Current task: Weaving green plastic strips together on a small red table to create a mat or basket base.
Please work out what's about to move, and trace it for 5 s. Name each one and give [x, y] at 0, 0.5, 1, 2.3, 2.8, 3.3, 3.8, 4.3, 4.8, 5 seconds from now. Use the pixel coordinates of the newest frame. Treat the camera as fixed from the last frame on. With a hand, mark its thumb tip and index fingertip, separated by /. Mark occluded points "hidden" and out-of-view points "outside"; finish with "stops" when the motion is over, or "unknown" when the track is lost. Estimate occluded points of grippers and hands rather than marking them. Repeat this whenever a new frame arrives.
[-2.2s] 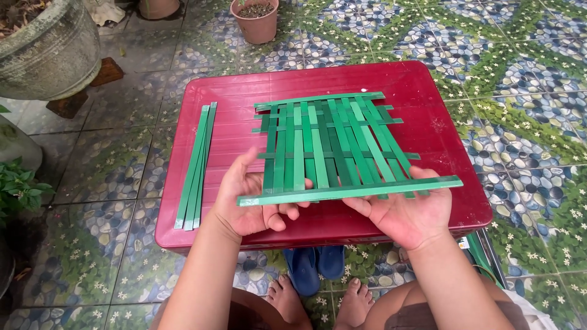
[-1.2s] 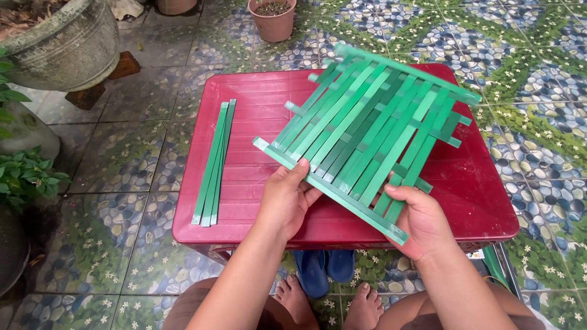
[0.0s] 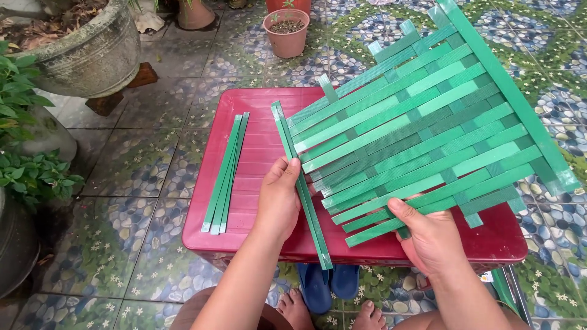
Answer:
left hand: [296, 160]/[301, 163] [285, 157]/[296, 151] [285, 158]/[270, 161] [304, 167]/[303, 151] [307, 166]/[302, 145] [304, 167]/[302, 148] [308, 166]/[304, 147] [321, 178]/[305, 146] [322, 175]/[299, 168] [321, 171]/[320, 162]
right hand: [392, 204]/[431, 228] [386, 207]/[428, 234] [380, 209]/[383, 196] [383, 207]/[391, 191] [381, 208]/[391, 189] [382, 209]/[405, 227] [383, 208]/[389, 204] [383, 208]/[392, 189] [384, 207]/[396, 180] [383, 207]/[393, 187]

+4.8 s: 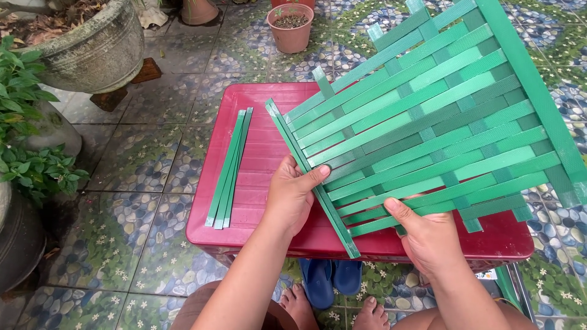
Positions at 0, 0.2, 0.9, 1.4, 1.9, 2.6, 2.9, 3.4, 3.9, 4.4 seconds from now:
left hand: [327, 170]/[304, 164] [326, 166]/[325, 157] [324, 169]/[321, 156] [323, 167]/[321, 157] [325, 166]/[321, 154] [325, 168]/[322, 154] [326, 167]/[320, 153] [322, 166]/[318, 151] [331, 176]/[321, 149] [329, 168]/[324, 149]

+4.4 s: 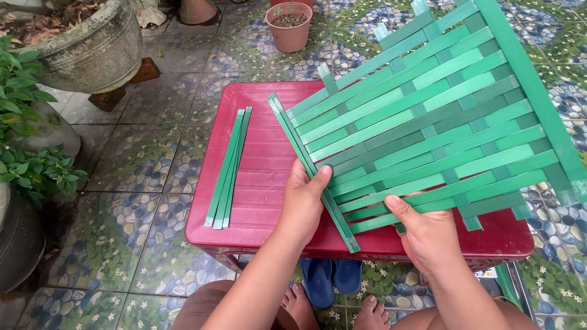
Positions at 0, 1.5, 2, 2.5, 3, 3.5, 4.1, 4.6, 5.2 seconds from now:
green woven strip mat: [430, 123] [437, 119] [435, 122] [435, 122] [441, 122] stops
green plastic edge strip: [314, 173] [317, 167] [317, 170] [317, 171] [326, 170] [319, 166] stops
left hand: [328, 167]/[323, 148] [338, 177]/[337, 165] [327, 177]/[328, 162] [333, 178]/[331, 157] [344, 184]/[336, 179] [347, 178]/[343, 172] [344, 178]/[341, 166] [347, 178]/[346, 169] [342, 176]/[338, 165]
right hand: [390, 200]/[403, 176] [403, 198]/[415, 172] [396, 199]/[410, 170] [395, 197]/[408, 170] [398, 196]/[412, 173] [398, 195]/[413, 169] [399, 198]/[415, 170] [400, 196]/[418, 167] [397, 197]/[413, 167]

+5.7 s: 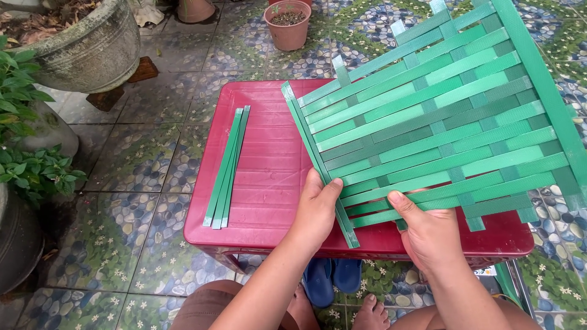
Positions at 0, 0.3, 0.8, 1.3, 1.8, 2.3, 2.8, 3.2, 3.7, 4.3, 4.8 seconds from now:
green woven strip mat: [439, 119] [439, 117] [445, 116] [448, 113] [452, 111] [448, 114] [443, 117] stops
green plastic edge strip: [319, 165] [319, 165] [325, 163] [320, 155] [320, 151] [321, 160] [319, 162] stops
left hand: [334, 177]/[333, 161] [334, 178]/[333, 163] [348, 184]/[339, 172] [345, 179]/[345, 168] [344, 175]/[344, 164] [345, 177]/[343, 164] [347, 176]/[341, 164] [351, 177]/[341, 164] [343, 181]/[339, 162] [340, 182]/[335, 160] [354, 188]/[339, 164]
right hand: [394, 195]/[411, 164] [395, 196]/[411, 168] [401, 193]/[418, 167] [404, 191]/[419, 167] [407, 189]/[420, 166] [404, 194]/[418, 169] [397, 193]/[415, 164] stops

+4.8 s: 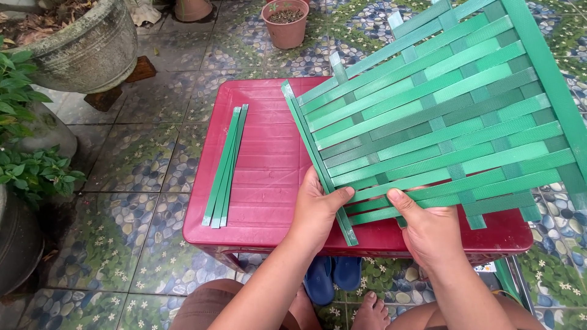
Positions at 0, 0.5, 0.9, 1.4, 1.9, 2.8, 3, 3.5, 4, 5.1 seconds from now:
green woven strip mat: [439, 114] [439, 115] [441, 113] [445, 113] [444, 112] [448, 110] [448, 111] [450, 109] [451, 110] [446, 112]
green plastic edge strip: [318, 163] [320, 166] [321, 162] [323, 159] stops
left hand: [353, 186]/[338, 162] [358, 188]/[341, 164] [346, 187]/[337, 159] [351, 183]/[344, 161] [352, 182]/[341, 161] [351, 185]/[346, 162] [349, 187]/[344, 162] [354, 188]/[349, 167] [355, 188]/[350, 166] [351, 182]/[345, 162]
right hand: [396, 195]/[413, 165] [391, 195]/[408, 165] [400, 195]/[416, 167] [401, 191]/[416, 162] [399, 193]/[413, 167] [405, 192]/[416, 172] [405, 190]/[416, 171] [405, 189]/[416, 169] [405, 187]/[416, 167] [399, 189]/[413, 164]

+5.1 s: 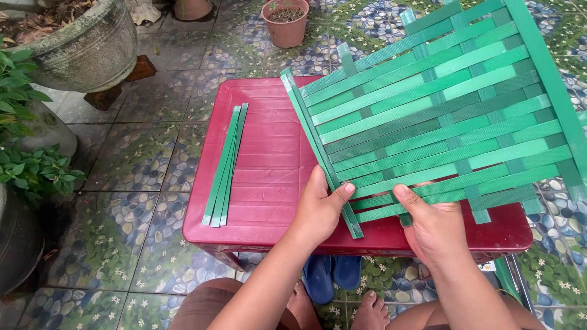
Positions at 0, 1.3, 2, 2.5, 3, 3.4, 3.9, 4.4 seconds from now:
right hand: [398, 187]/[411, 162] [397, 185]/[411, 159] [397, 188]/[411, 162] [400, 195]/[415, 169] [394, 189]/[408, 166] [395, 190]/[407, 167] [409, 198]/[412, 188] [432, 172]/[413, 177]

